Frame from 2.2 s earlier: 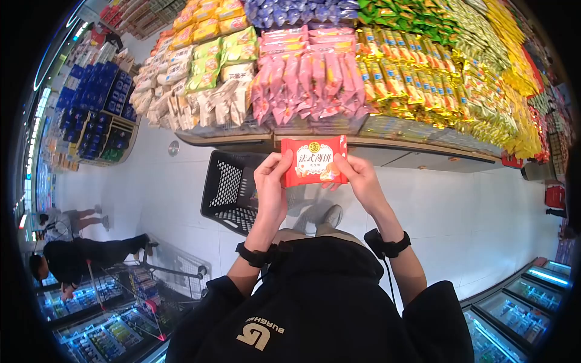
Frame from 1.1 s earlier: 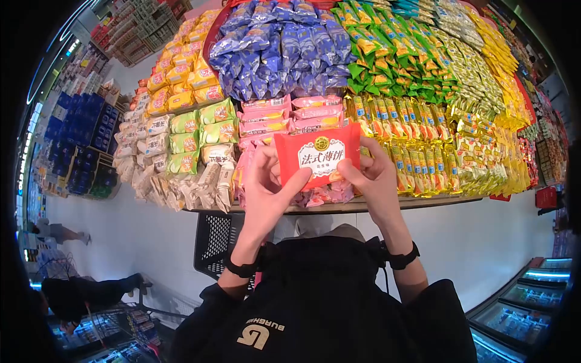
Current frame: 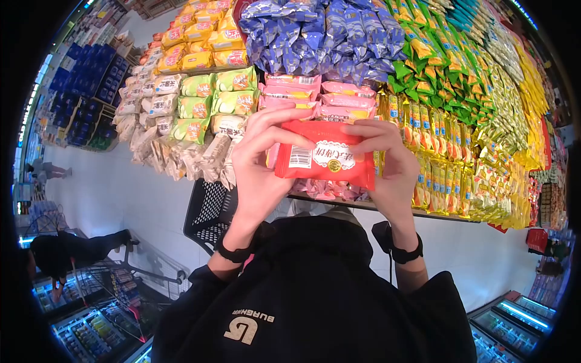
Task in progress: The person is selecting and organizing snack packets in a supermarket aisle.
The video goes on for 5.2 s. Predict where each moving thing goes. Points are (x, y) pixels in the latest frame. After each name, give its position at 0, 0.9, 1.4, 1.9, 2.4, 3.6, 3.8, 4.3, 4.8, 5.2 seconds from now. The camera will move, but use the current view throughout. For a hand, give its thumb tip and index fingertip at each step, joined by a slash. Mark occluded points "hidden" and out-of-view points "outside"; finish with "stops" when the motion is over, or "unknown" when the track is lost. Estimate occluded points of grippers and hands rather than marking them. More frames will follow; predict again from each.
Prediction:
red wafer snack packet: (326, 154) (312, 134) (326, 146) (331, 136) (292, 150) (330, 120) (331, 120) (323, 149) (326, 132) (327, 133)
left hand: (313, 161)/(312, 144) (290, 133)/(283, 110) (278, 129)/(281, 109) (304, 153)/(294, 145) (295, 160)/(286, 139) (314, 140)/(302, 111) (315, 138)/(302, 112) (304, 160)/(309, 143) (315, 138)/(307, 116) (310, 141)/(307, 127)
right hand: (349, 162)/(354, 151) (364, 142)/(372, 110) (345, 158)/(347, 133) (351, 146)/(367, 127) (339, 151)/(352, 134) (352, 140)/(357, 111) (351, 139)/(356, 112) (339, 160)/(345, 143) (345, 147)/(356, 115) (353, 141)/(357, 115)

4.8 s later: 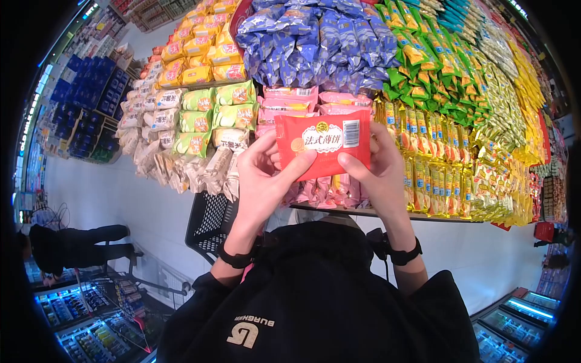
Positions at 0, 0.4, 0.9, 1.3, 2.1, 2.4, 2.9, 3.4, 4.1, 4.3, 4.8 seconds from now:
red wafer snack packet: (323, 143) (324, 144) (322, 144) (305, 137) (332, 139) (325, 147) (322, 153) (337, 150) (433, 162) (440, 169) (444, 194)
left hand: (312, 149)/(304, 128) (308, 152)/(305, 139) (318, 160)/(309, 137) (303, 150)/(295, 132) (306, 155)/(295, 129) (308, 163)/(300, 137) (300, 168)/(298, 153) (317, 153)/(307, 130) (410, 163)/(410, 150) (420, 180)/(410, 154) (433, 188)/(430, 173)
right hand: (342, 157)/(351, 125) (349, 151)/(353, 125) (351, 146)/(356, 121) (347, 153)/(353, 129) (353, 146)/(364, 120) (341, 159)/(351, 131) (340, 166)/(347, 138) (382, 157)/(383, 132) (433, 180)/(439, 166) (448, 184)/(455, 164) (444, 205)/(452, 198)

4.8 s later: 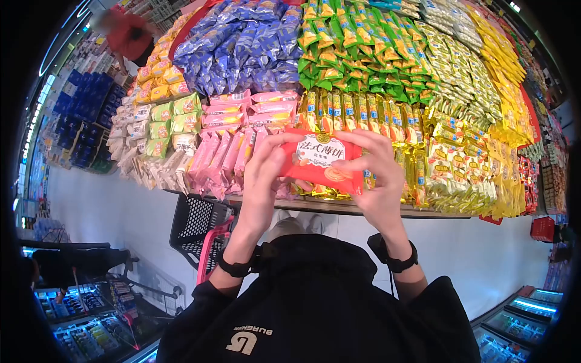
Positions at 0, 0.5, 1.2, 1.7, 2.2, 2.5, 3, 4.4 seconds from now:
red wafer snack packet: (321, 161) (310, 150) (299, 88) (260, 12) outside outside outside outside
left hand: (283, 150)/(299, 140) (302, 170)/(288, 137) (288, 118)/(290, 56) (251, 34)/outside outside outside outside outside
right hand: (339, 177)/(337, 164) (331, 185)/(332, 131) (321, 110)/(313, 59) (276, 30)/outside outside outside outside outside

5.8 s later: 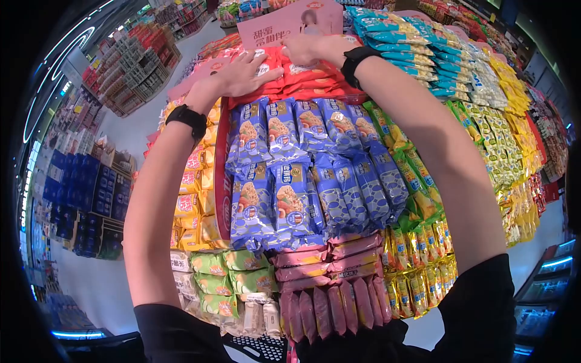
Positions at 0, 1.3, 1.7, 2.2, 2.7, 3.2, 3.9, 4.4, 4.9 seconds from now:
red wafer snack packet: (265, 71) (251, 73) stops
left hand: (283, 76)/(265, 54) (314, 93)/(317, 72) (320, 96)/(312, 79) (315, 86)/(314, 71) (435, 196)/(420, 175) (439, 219)/(435, 211) (461, 175)/(447, 154) (455, 165)/(434, 153) (458, 168)/(438, 167)
right hand: (282, 54)/(285, 45) (332, 45)/(317, 29) (313, 49)/(309, 45) (350, 66)/(351, 62) (446, 144)/(448, 135) (472, 158)/(470, 143) (497, 211)/(500, 193) (501, 211)/(505, 192) (501, 197)/(502, 179)

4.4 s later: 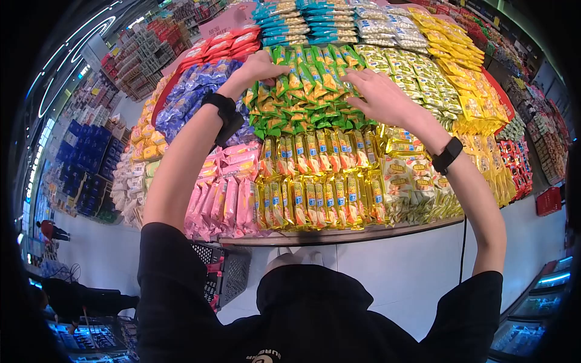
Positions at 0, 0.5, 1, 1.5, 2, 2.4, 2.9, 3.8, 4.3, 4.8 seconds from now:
left hand: (287, 71)/(273, 69) (288, 72)/(275, 77) (257, 69)/(256, 64) (274, 61)/(270, 51) (274, 60)/(270, 55) (282, 58)/(276, 50) (288, 93)/(284, 72) (286, 91)/(284, 68) (203, 161)/(205, 153) (178, 273)/(176, 272)
right hand: (350, 99)/(346, 78) (351, 88)/(347, 72) (295, 46)/(306, 47) (280, 51)/(287, 50) (280, 54)/(289, 53) (308, 36)/(312, 33) (342, 56)/(348, 48) (343, 50)/(351, 43) (320, 63)/(325, 52) (268, 118)/(276, 103)

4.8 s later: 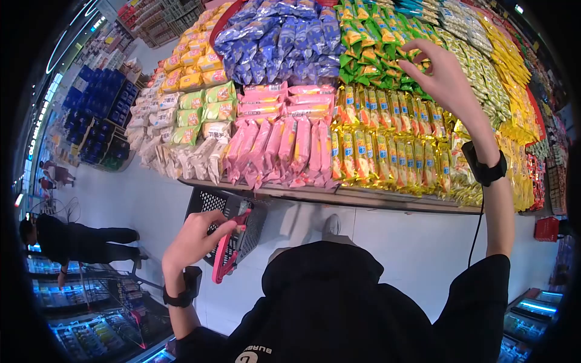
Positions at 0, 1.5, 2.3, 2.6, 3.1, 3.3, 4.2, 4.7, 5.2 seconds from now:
black shopping basket with pink handle: (227, 222) (235, 250) (263, 254) (259, 249) (257, 240) (262, 239) (296, 252) stops
left hand: (234, 228)/(226, 226) (265, 285)/(259, 271) (319, 291)/(308, 280) (289, 283)/(284, 277) (245, 267)/(251, 262) (246, 263)/(251, 258) (281, 231)/(285, 226) (284, 236)/(287, 230) (282, 238)/(287, 233)
right hand: (405, 63)/(409, 53) (281, 251)/(269, 247) (333, 250)/(319, 245) (331, 250)/(321, 245) (267, 224)/(268, 221) (270, 224)/(271, 223) (291, 223)/(292, 220) (295, 231)/(298, 232) (289, 229)/(293, 227)

